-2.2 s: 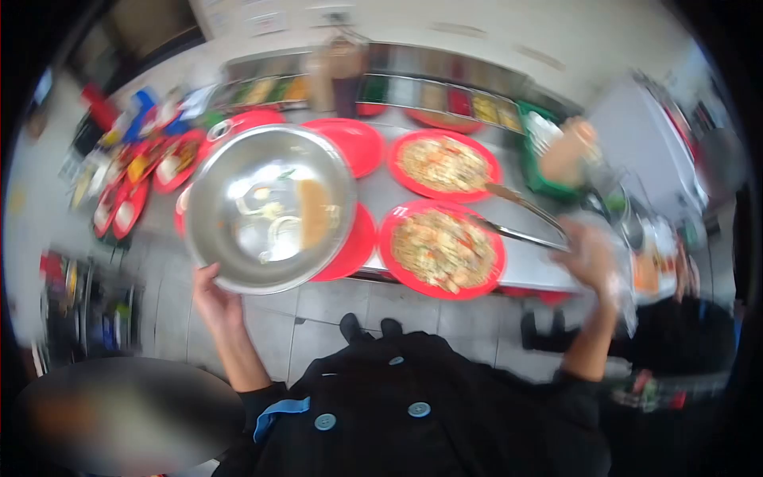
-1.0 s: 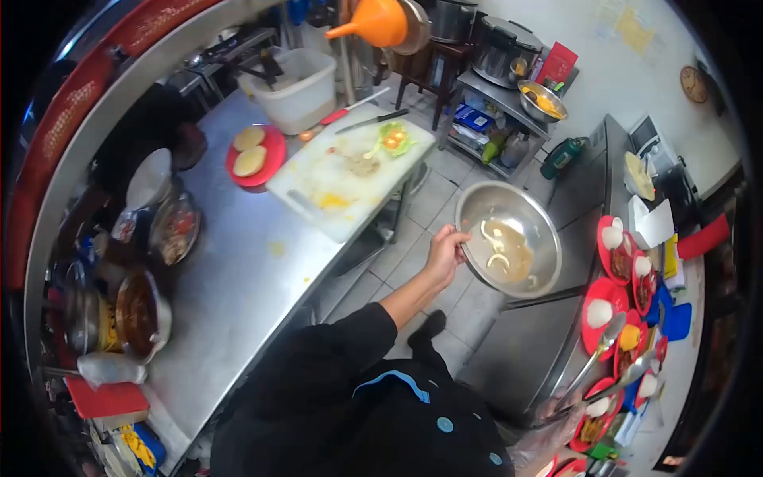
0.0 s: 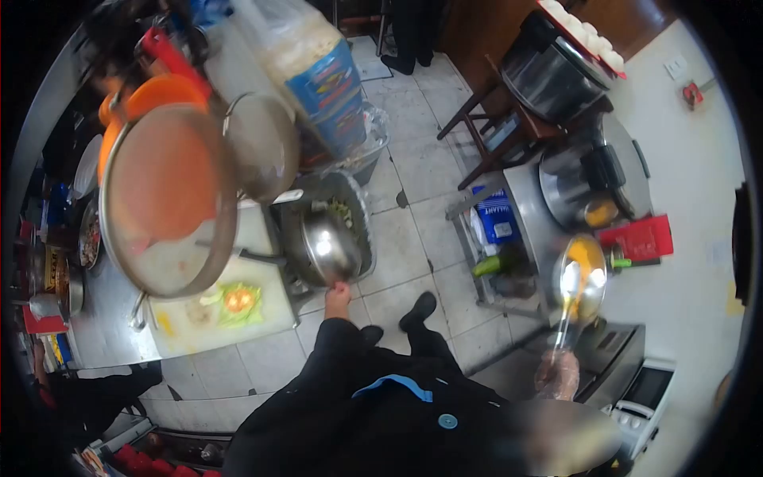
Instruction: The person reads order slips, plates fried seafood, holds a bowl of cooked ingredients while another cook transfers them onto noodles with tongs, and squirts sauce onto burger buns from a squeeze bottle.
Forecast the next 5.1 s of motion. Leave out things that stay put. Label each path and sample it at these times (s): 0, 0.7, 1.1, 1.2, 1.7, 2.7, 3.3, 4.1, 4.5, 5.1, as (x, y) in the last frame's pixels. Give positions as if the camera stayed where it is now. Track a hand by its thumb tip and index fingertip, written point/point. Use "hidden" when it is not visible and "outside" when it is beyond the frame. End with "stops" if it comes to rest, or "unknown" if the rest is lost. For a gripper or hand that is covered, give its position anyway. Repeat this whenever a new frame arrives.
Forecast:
stainless steel mixing bowl: (329, 248) (435, 69) outside outside outside hidden hidden hidden hidden hidden
metal tongs: (570, 310) (496, 53) (477, 22) (468, 15) outside (426, 131) (412, 225) (148, 310) hidden hidden
left hand: (338, 280)/(339, 285) (407, 73)/(394, 70) outside outside outside (449, 61)/(451, 64) (489, 205)/(485, 210) (433, 384)/(434, 384) (347, 445)/(351, 442) outside
right hand: (571, 346)/(556, 345) (508, 67)/(502, 73) (481, 28)/(481, 36) (471, 21)/(472, 28) outside/(457, 3) (425, 123)/(418, 120) (417, 211)/(418, 206) (152, 325)/(148, 306) (151, 221)/(131, 205) (146, 461)/(139, 455)

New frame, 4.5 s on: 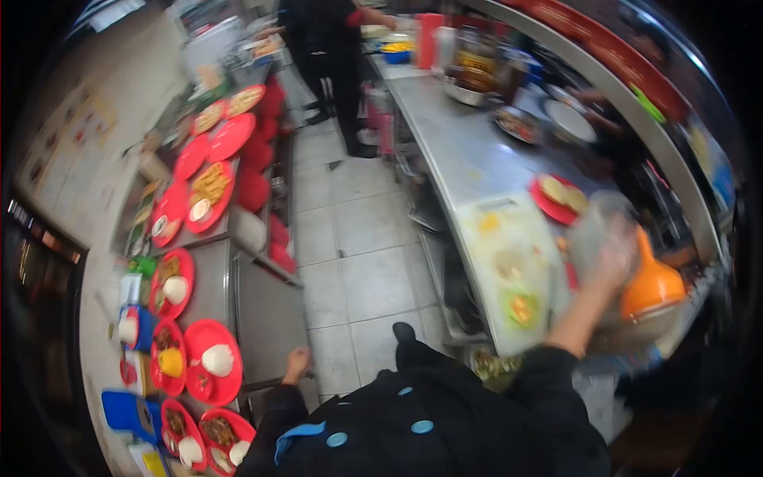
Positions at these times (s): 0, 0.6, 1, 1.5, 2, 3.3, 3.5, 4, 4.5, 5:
left hand: (309, 345)/(311, 349) (197, 194)/(197, 188) (131, 212)/(131, 210) (134, 232)/(133, 235) (132, 231)/(131, 233) (184, 183)/(183, 186) (198, 182)/(197, 185) (204, 186)/(203, 190) (198, 180)/(193, 183) (193, 171)/(192, 171)
right hand: (612, 230)/(623, 214) (334, 112)/(337, 104) (251, 123)/(253, 121) (226, 124)/(226, 123) (211, 132)/(212, 132) (194, 166)/(192, 169) (201, 165)/(199, 167) (196, 161)/(194, 164) (193, 159)/(192, 162) (197, 154)/(196, 156)

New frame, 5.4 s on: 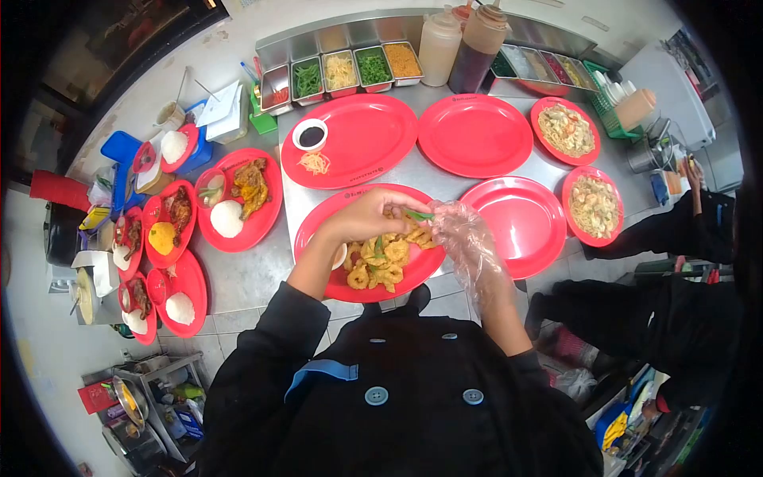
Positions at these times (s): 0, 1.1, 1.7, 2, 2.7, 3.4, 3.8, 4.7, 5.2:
bunch of green garnish strips: (415, 216) (421, 221) (386, 227) (374, 226) (382, 235) stops
left hand: (412, 232)/(420, 217) (410, 217)/(414, 204) (361, 207)/(362, 203) (360, 225)/(361, 217) (383, 200)/(383, 194) (303, 72)/(301, 66) (254, 159)/(251, 145) (330, 207)/(324, 195) (390, 195)/(383, 185)
right hand: (441, 216)/(439, 205) (456, 222)/(455, 212) (424, 217)/(424, 211) (389, 215)/(389, 207) (395, 187)/(395, 181) (424, 102)/(430, 103) (403, 61)/(402, 58) (555, 97)/(557, 96) (582, 110)/(583, 111)

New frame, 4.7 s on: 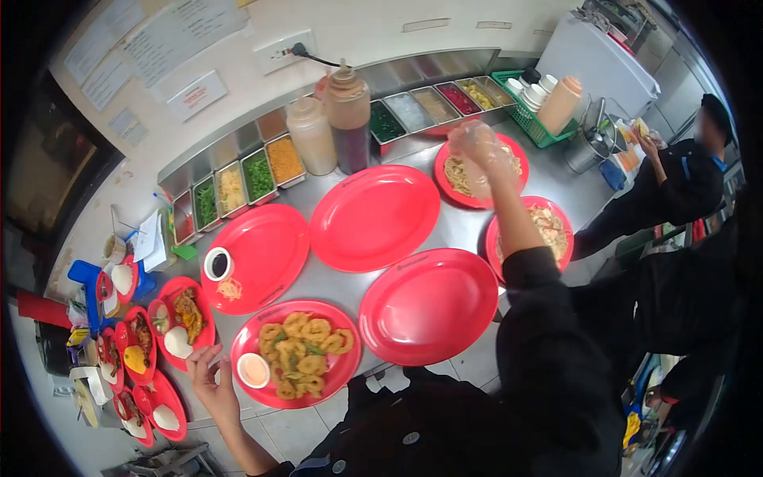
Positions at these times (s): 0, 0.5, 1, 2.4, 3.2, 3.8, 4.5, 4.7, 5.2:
left hand: (225, 355)/(218, 346) (264, 339)/(257, 331) (235, 349)/(228, 342) (225, 342)/(219, 334) (244, 331)/(239, 322) (215, 354)/(208, 345) (194, 387)/(187, 381) (195, 384)/(187, 379) (206, 355)/(200, 349)
right hand: (454, 140)/(457, 137) (494, 137)/(496, 138) (497, 132)/(497, 132) (540, 195)/(539, 197) (565, 209)/(564, 211) (543, 208)/(547, 202) (256, 182)/(256, 177) (251, 178)/(251, 172) (470, 143)/(471, 138)

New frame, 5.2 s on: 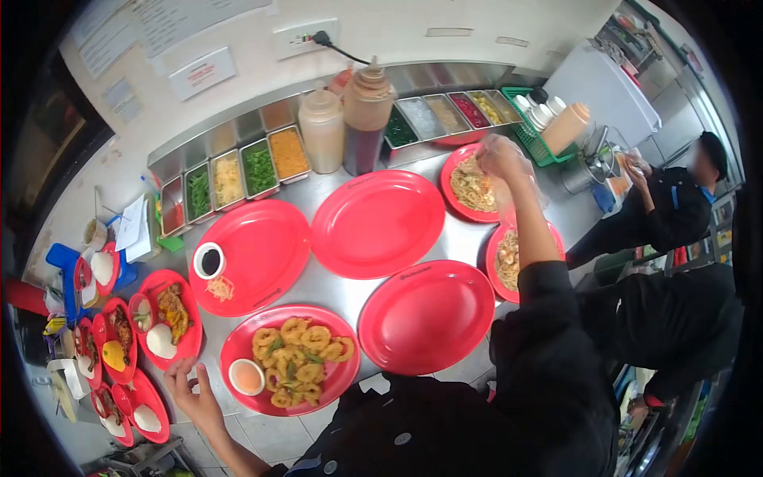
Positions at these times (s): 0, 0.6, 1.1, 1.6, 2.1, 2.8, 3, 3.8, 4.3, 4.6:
left hand: (199, 364)/(192, 357) (225, 360)/(219, 352) (199, 378)/(191, 371) (182, 409)/(174, 404) (182, 397)/(175, 390) (183, 409)/(176, 403) (185, 409)/(177, 404) (229, 354)/(223, 344) (244, 356)/(238, 345) (242, 361)/(236, 350)
right hand: (482, 158)/(483, 153) (493, 163)/(494, 160) (336, 148)/(337, 146) (256, 173)/(257, 169) (258, 150)/(259, 145) (253, 169)/(252, 165) (253, 165)/(252, 160) (552, 241)/(549, 237) (547, 253)/(546, 250) (554, 246)/(552, 243)

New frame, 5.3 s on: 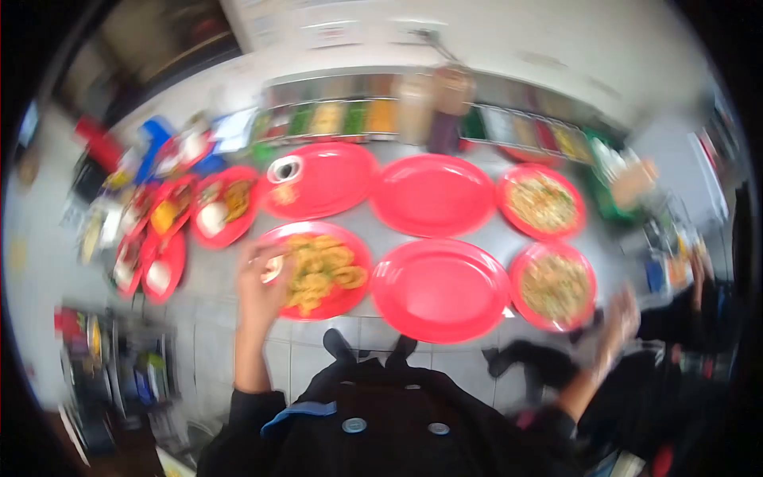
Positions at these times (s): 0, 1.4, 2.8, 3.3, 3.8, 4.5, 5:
left hand: (288, 259)/(285, 247) (113, 355)/(108, 347) (96, 307)/(97, 301) (108, 346)/(111, 345) (118, 361)/(122, 360) (163, 420)/(170, 423) (230, 442)/(239, 445)
right hand: (614, 299)/(622, 286) (160, 338)/(159, 341) (176, 356)/(182, 355) (189, 400)/(194, 401) (182, 413)/(187, 416) outside outside

